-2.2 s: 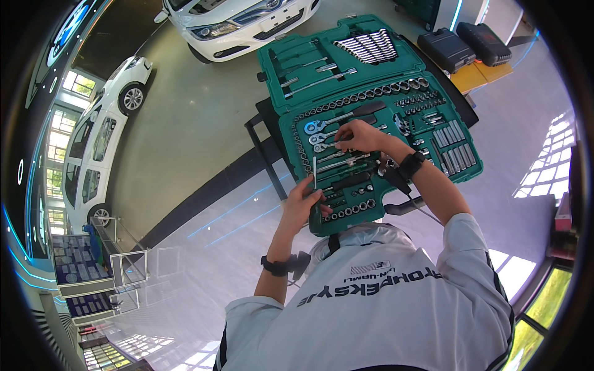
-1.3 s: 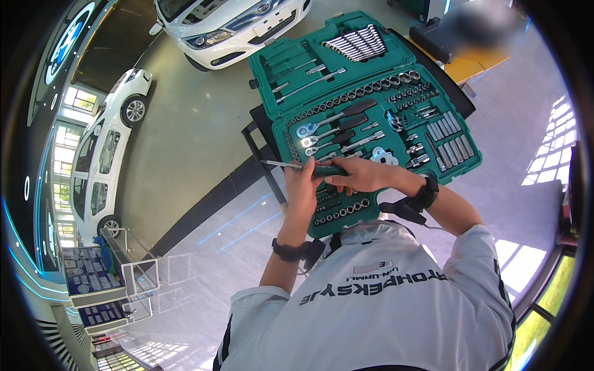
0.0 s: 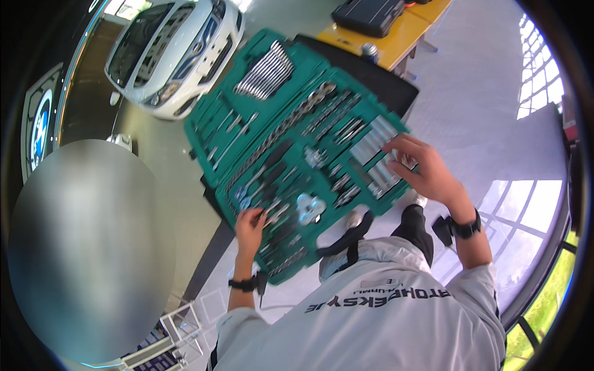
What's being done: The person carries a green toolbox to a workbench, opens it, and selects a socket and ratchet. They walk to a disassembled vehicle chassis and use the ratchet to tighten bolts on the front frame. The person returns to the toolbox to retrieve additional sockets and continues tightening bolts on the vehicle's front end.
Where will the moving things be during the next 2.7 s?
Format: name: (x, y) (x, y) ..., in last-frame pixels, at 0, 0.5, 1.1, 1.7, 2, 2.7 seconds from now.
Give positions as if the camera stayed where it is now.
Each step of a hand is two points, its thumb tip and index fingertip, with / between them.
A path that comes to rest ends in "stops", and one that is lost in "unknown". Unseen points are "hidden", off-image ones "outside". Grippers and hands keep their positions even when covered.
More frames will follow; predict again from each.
left hand: (264, 217)/(259, 211) (411, 119)/(398, 102) (498, 17)/(496, 14) outside outside unknown
right hand: (396, 167)/(390, 152) (493, 117)/(487, 116) (543, 107)/(543, 109) outside (518, 26)/(518, 28) unknown

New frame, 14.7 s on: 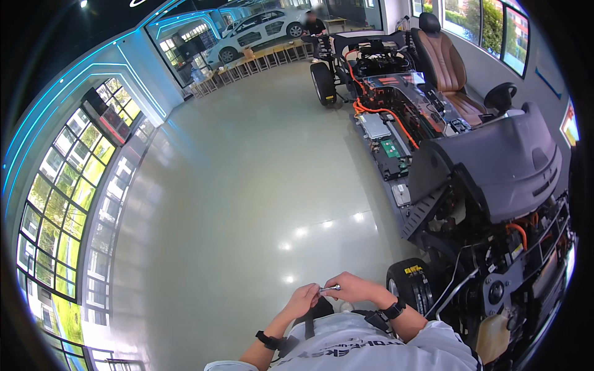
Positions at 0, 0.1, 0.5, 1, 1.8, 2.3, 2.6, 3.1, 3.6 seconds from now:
chrome socket: (331, 288) (327, 272) (371, 185) (364, 154) (378, 191) (374, 193) (379, 192) (397, 209) (403, 212)
left hand: (317, 285)/(322, 295) (318, 267)/(322, 280) (359, 182)/(358, 190) (361, 150)/(353, 156) (377, 188)/(375, 191) (372, 192)/(373, 192) (378, 192)/(379, 191) (381, 199)/(381, 199) (379, 201)/(379, 200)
right hand: (325, 295)/(328, 294) (324, 276)/(327, 274) (362, 179)/(362, 181) (361, 150)/(362, 150) (377, 188)/(380, 188) (396, 210)/(400, 208) (381, 195)/(380, 192) (396, 206)/(395, 211) (403, 210)/(405, 215)

